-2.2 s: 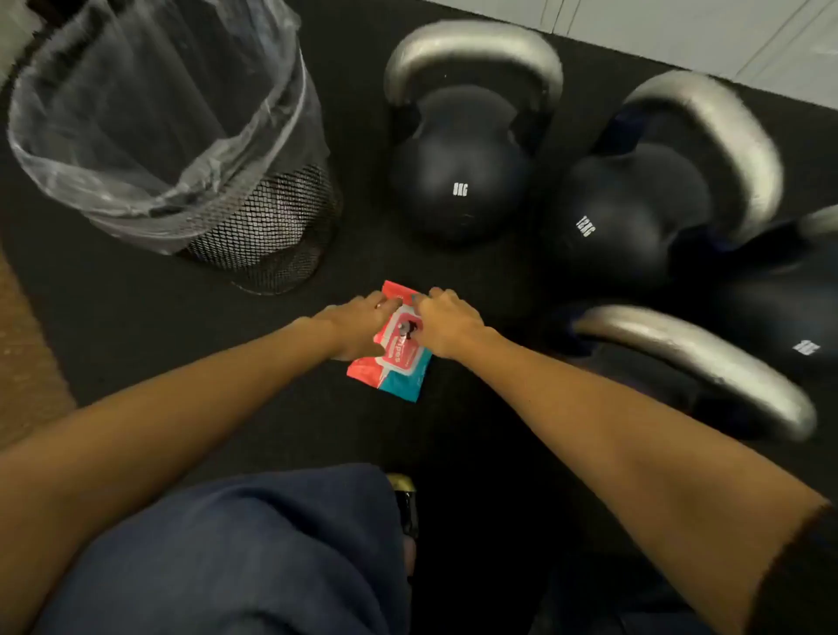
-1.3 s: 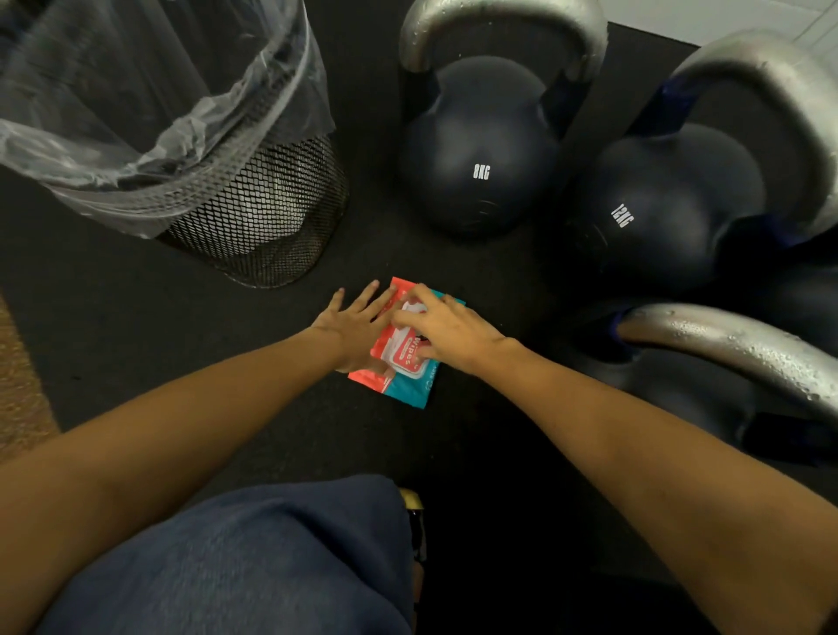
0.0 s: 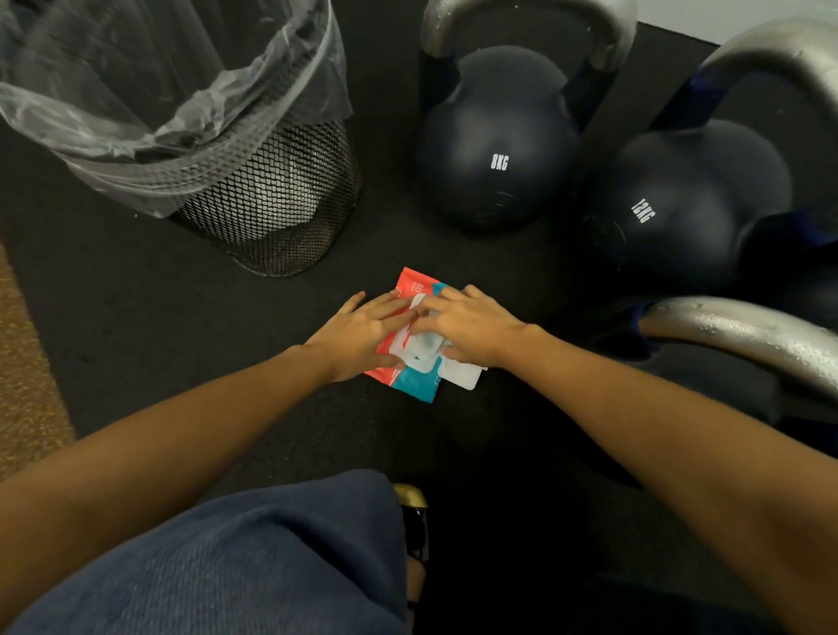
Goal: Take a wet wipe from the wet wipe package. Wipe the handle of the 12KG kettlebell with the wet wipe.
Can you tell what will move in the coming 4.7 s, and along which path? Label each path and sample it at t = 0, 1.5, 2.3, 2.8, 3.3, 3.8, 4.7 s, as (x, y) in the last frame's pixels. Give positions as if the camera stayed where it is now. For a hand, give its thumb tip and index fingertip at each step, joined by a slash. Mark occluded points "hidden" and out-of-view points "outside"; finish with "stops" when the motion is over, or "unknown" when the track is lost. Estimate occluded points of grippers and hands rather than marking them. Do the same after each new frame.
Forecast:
white wet wipe: hidden (418, 297) (453, 245) (727, 181) outside outside outside
left hand: (404, 361)/(419, 304) (425, 333)/(416, 293) (437, 227)/(445, 218) (701, 140)/(719, 114) outside (837, 435)/outside (745, 385)/(746, 315)
right hand: (437, 347)/(407, 321) (430, 287)/(414, 270) (462, 194)/(446, 187) (806, 153)/(782, 88) outside outside outside

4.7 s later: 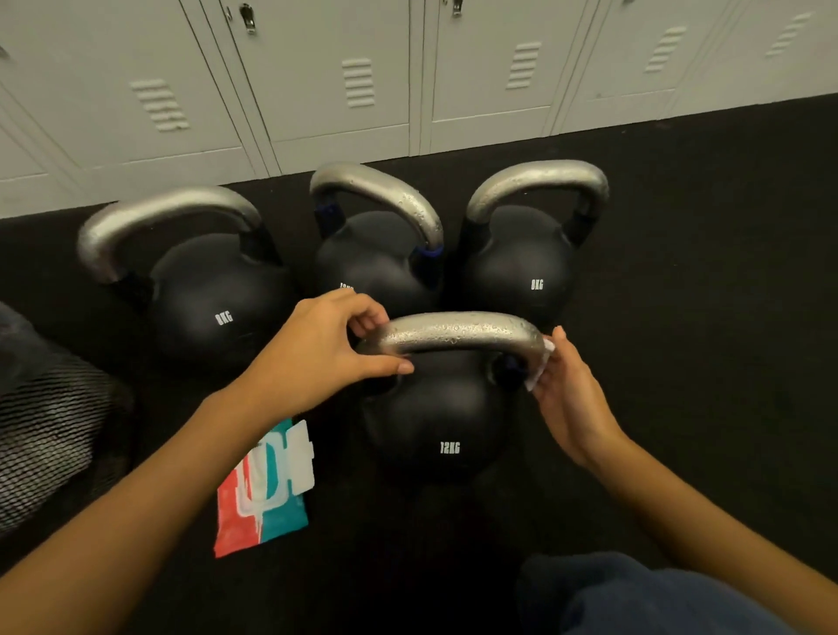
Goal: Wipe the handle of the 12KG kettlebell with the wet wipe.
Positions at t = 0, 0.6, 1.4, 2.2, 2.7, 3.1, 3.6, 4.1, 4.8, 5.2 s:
white wet wipe: (540, 363) (535, 378) (532, 342) (530, 326) (541, 347) (544, 358) (541, 346) (539, 342) (539, 362) (529, 342)
left hand: (412, 370)/(395, 327) (410, 374)/(391, 329) (496, 369)/(474, 304) (482, 354)/(467, 307) (482, 352)/(464, 304) (479, 351)/(461, 300) (485, 353)/(463, 301) (487, 353)/(464, 303) (475, 351)/(461, 303) (477, 351)/(460, 302)
right hand: (551, 330)/(509, 337) (542, 347)/(508, 340) (539, 344)/(512, 326) (538, 319)/(514, 336) (543, 323)/(521, 340) (526, 326)/(494, 332) (526, 321)/(498, 333) (541, 330)/(515, 319) (537, 350)/(510, 337) (518, 320)/(484, 340)

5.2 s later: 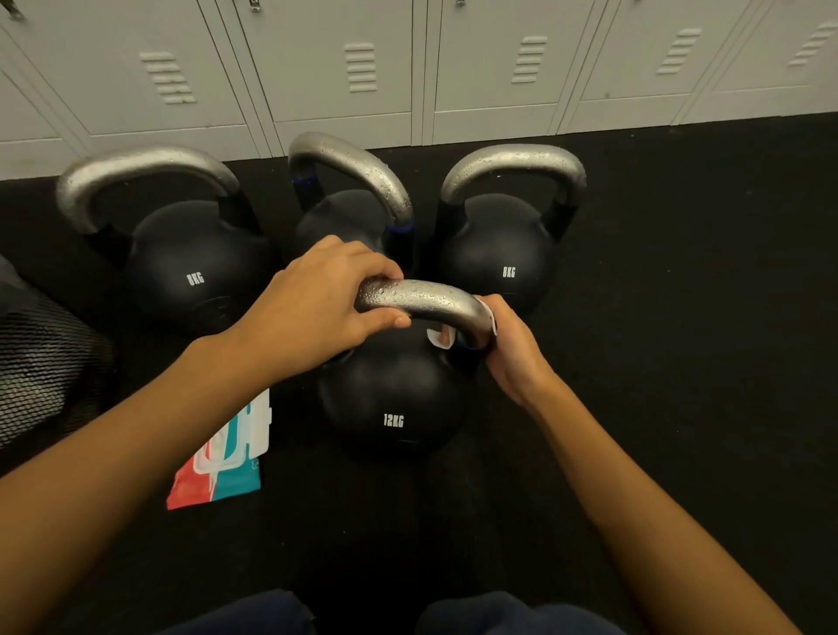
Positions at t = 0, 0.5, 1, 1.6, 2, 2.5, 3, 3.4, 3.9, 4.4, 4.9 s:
white wet wipe: (482, 321) (484, 342) (470, 335) (485, 339) (470, 312) (447, 292) (469, 309) (455, 315) (462, 297) (467, 303) (437, 308)
left hand: (412, 316)/(405, 270) (412, 319)/(405, 269) (410, 317)/(405, 267) (386, 337)/(347, 238) (339, 347)/(304, 294) (337, 342)/(318, 312) stops
right hand: (471, 298)/(438, 317) (490, 340)/(479, 318) (460, 344)/(490, 308) (461, 349)/(481, 317) (492, 305)/(463, 276) (462, 279)/(437, 304) (471, 292)/(441, 322) (449, 287)/(442, 333) (460, 282)/(444, 313) (468, 292)/(443, 295) (446, 318)/(438, 278)

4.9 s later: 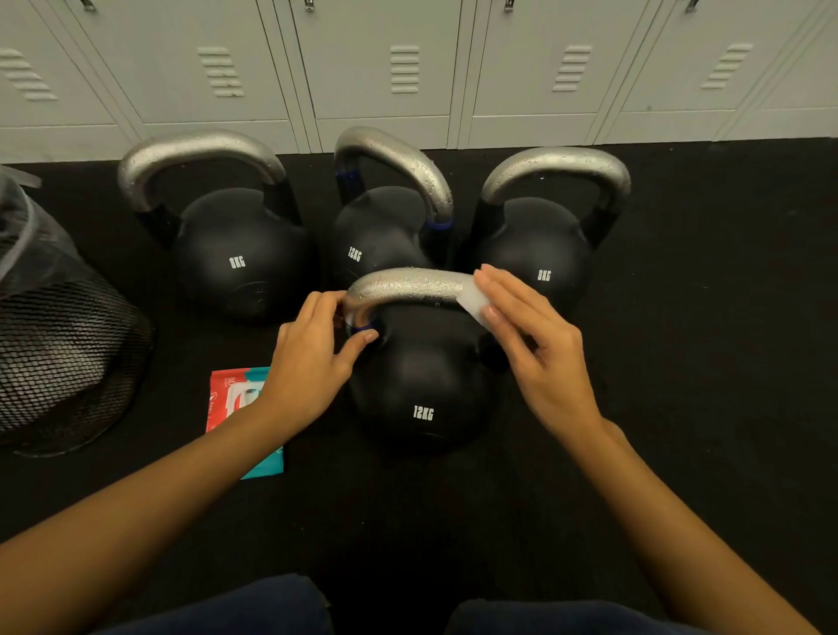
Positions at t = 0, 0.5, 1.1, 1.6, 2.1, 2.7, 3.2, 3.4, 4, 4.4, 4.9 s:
white wet wipe: (478, 302) (476, 305) (445, 302) (483, 306) (481, 305) (459, 301) (456, 305) (466, 312) (475, 311) (428, 306) (441, 303)
right hand: (487, 313)/(481, 272) (479, 326)/(486, 279) (458, 291)/(440, 270) (481, 315)/(483, 281) (483, 287)/(474, 269) (453, 311)/(450, 271) (454, 256)/(480, 303) (460, 263)/(469, 304) (471, 260)/(494, 308) (394, 250)/(433, 289) (408, 263)/(422, 301)

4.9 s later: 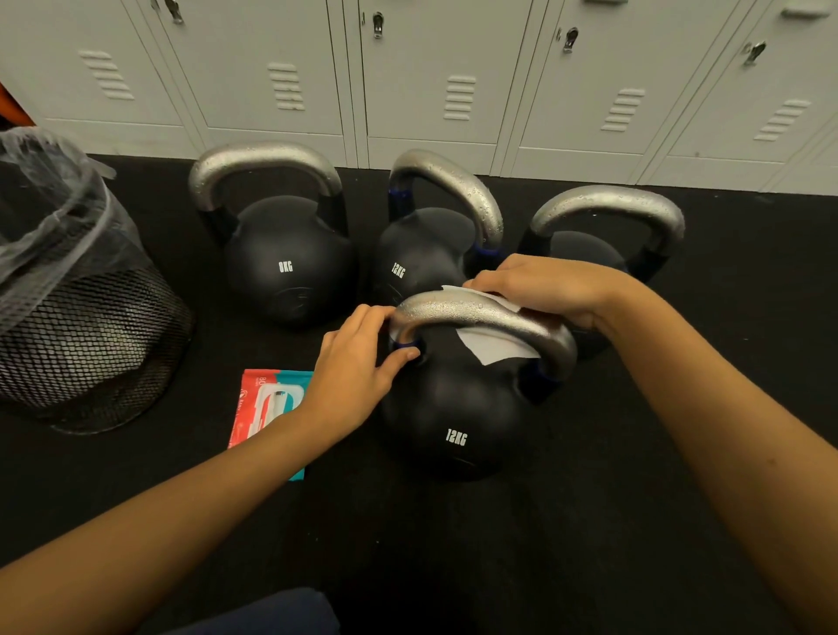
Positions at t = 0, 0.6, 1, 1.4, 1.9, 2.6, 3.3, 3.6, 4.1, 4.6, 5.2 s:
white wet wipe: (491, 330) (509, 319) (481, 314) (451, 314) (427, 299) (404, 314) (420, 307) (414, 312) (405, 325) (401, 339) (401, 335)
left hand: (415, 349)/(400, 312) (414, 349)/(398, 314) (414, 348)/(399, 312) (422, 347)/(401, 310) (408, 272)/(422, 262) (399, 286)/(393, 314) (413, 281)/(445, 300) (410, 296)/(434, 318) (402, 307)/(430, 324) (392, 307)/(414, 319) (391, 316)/(408, 295)
right hand: (460, 286)/(473, 325) (478, 290)/(490, 326) (451, 282)/(493, 312) (424, 275)/(477, 308) (414, 272)/(415, 296) (474, 272)/(466, 296) (480, 270)/(484, 308) (480, 269)/(492, 314) (479, 269)/(487, 311) (481, 269)/(492, 313) (546, 229)/(514, 270)

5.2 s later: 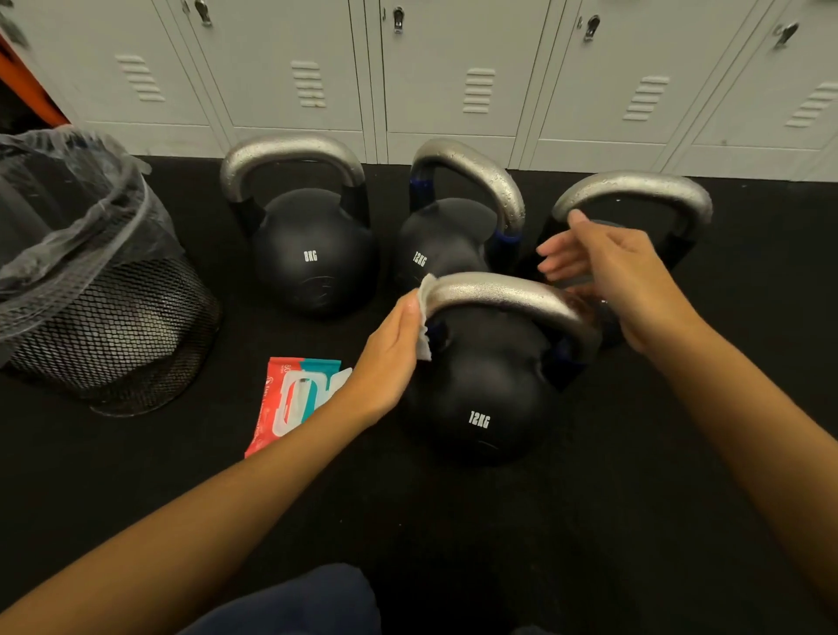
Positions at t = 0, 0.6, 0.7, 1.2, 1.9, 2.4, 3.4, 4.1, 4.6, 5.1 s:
white wet wipe: (424, 318) (503, 294) (519, 296) (511, 303) (435, 302) (554, 323) (546, 315) (545, 327) (528, 300) (579, 327)
left hand: (415, 299)/(431, 280) (496, 308)/(502, 258) (516, 315)/(518, 262) (482, 339)/(448, 264) (438, 327)/(432, 282) stops
right hand: (570, 210)/(538, 252) (608, 220)/(571, 253) (601, 220)/(566, 245) (525, 298)/(503, 265) (446, 311)/(435, 287) (576, 296)/(546, 296) (554, 327)/(546, 277) (577, 288)/(537, 289) (528, 286)/(509, 273) (564, 346)/(581, 308)

